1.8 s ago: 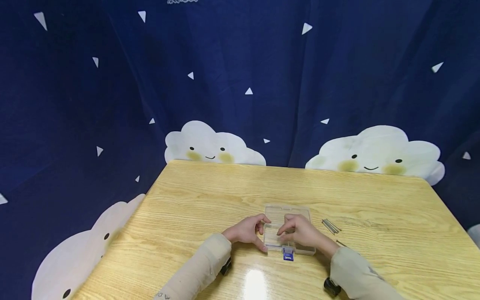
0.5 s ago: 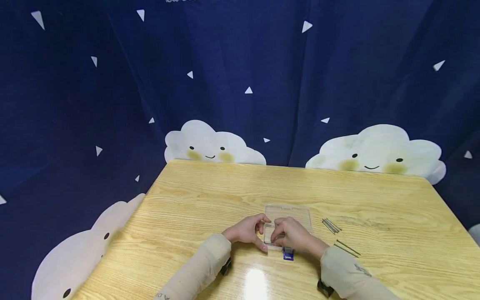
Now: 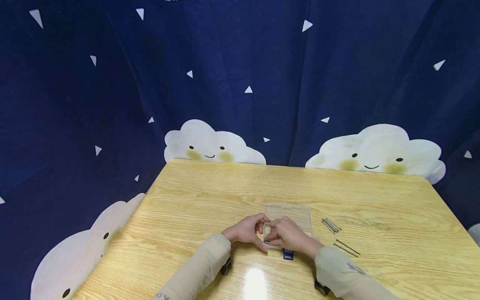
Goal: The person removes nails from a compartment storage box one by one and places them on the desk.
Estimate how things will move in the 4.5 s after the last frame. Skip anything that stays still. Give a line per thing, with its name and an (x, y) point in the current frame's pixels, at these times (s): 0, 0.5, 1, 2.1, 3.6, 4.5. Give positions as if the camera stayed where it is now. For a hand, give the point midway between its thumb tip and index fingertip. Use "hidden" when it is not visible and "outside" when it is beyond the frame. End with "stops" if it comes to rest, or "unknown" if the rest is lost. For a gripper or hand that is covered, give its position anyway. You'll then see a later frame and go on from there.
long steel nail: (271, 241) (272, 240) (273, 240) (284, 232) (319, 238) (354, 238)
right hand: (268, 244) (267, 244) (269, 243) (280, 235) (314, 240) (347, 238)

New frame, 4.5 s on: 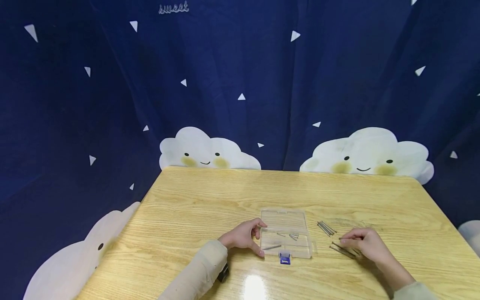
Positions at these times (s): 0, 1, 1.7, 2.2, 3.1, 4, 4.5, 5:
right hand: (342, 240) (346, 237) (329, 230) (311, 227) (284, 236) (269, 245) (265, 247) (265, 248)

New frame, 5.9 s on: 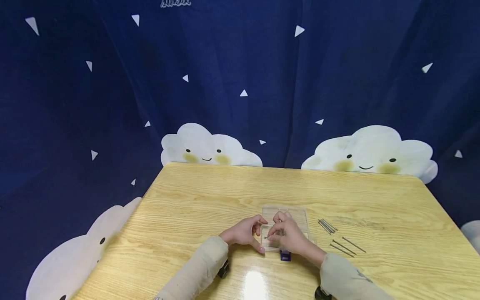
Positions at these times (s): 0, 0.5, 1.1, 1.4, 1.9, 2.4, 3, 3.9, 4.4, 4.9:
long steel nail: (273, 237) (282, 234) (299, 236) (307, 239) (324, 243) (335, 247) (336, 249) hidden hidden hidden
right hand: (270, 239) (279, 236) (295, 239) (304, 242) (321, 246) (331, 249) (331, 242) (295, 232) (288, 235) (286, 234)

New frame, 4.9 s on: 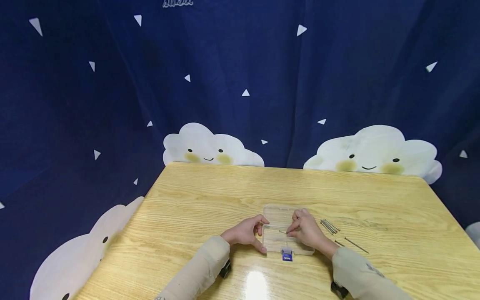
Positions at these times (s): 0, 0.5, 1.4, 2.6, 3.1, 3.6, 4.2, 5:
short steel nail: (287, 232) (284, 232) (281, 232) (279, 234) (275, 234) (276, 234) (280, 233) (287, 224)
right hand: (288, 234) (285, 234) (283, 234) (282, 236) (280, 236) (280, 236) (281, 234) (288, 221)

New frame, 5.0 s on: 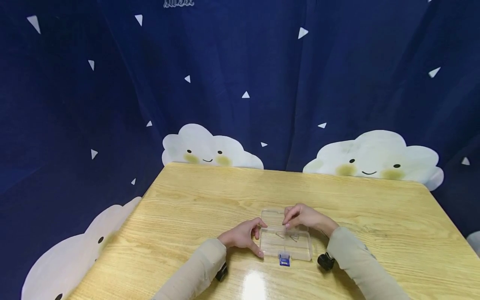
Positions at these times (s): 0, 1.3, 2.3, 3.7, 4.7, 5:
short steel nail: (285, 227) (318, 216) stops
right hand: (286, 225) (319, 210) (320, 211) (287, 233) (283, 237) (283, 236)

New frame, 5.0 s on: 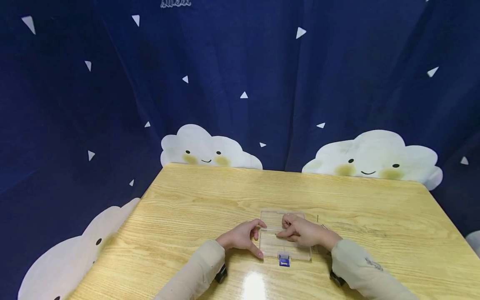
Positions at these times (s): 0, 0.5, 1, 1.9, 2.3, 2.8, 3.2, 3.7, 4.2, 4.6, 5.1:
short steel nail: (277, 236) (277, 235) (275, 235) (274, 237) (277, 238) (277, 238) (279, 237) (287, 232) (301, 227) (311, 220) (316, 216)
right hand: (282, 237) (282, 236) (279, 237) (276, 238) (277, 239) (278, 240) (280, 237) (290, 231) (303, 224) (312, 217) (318, 212)

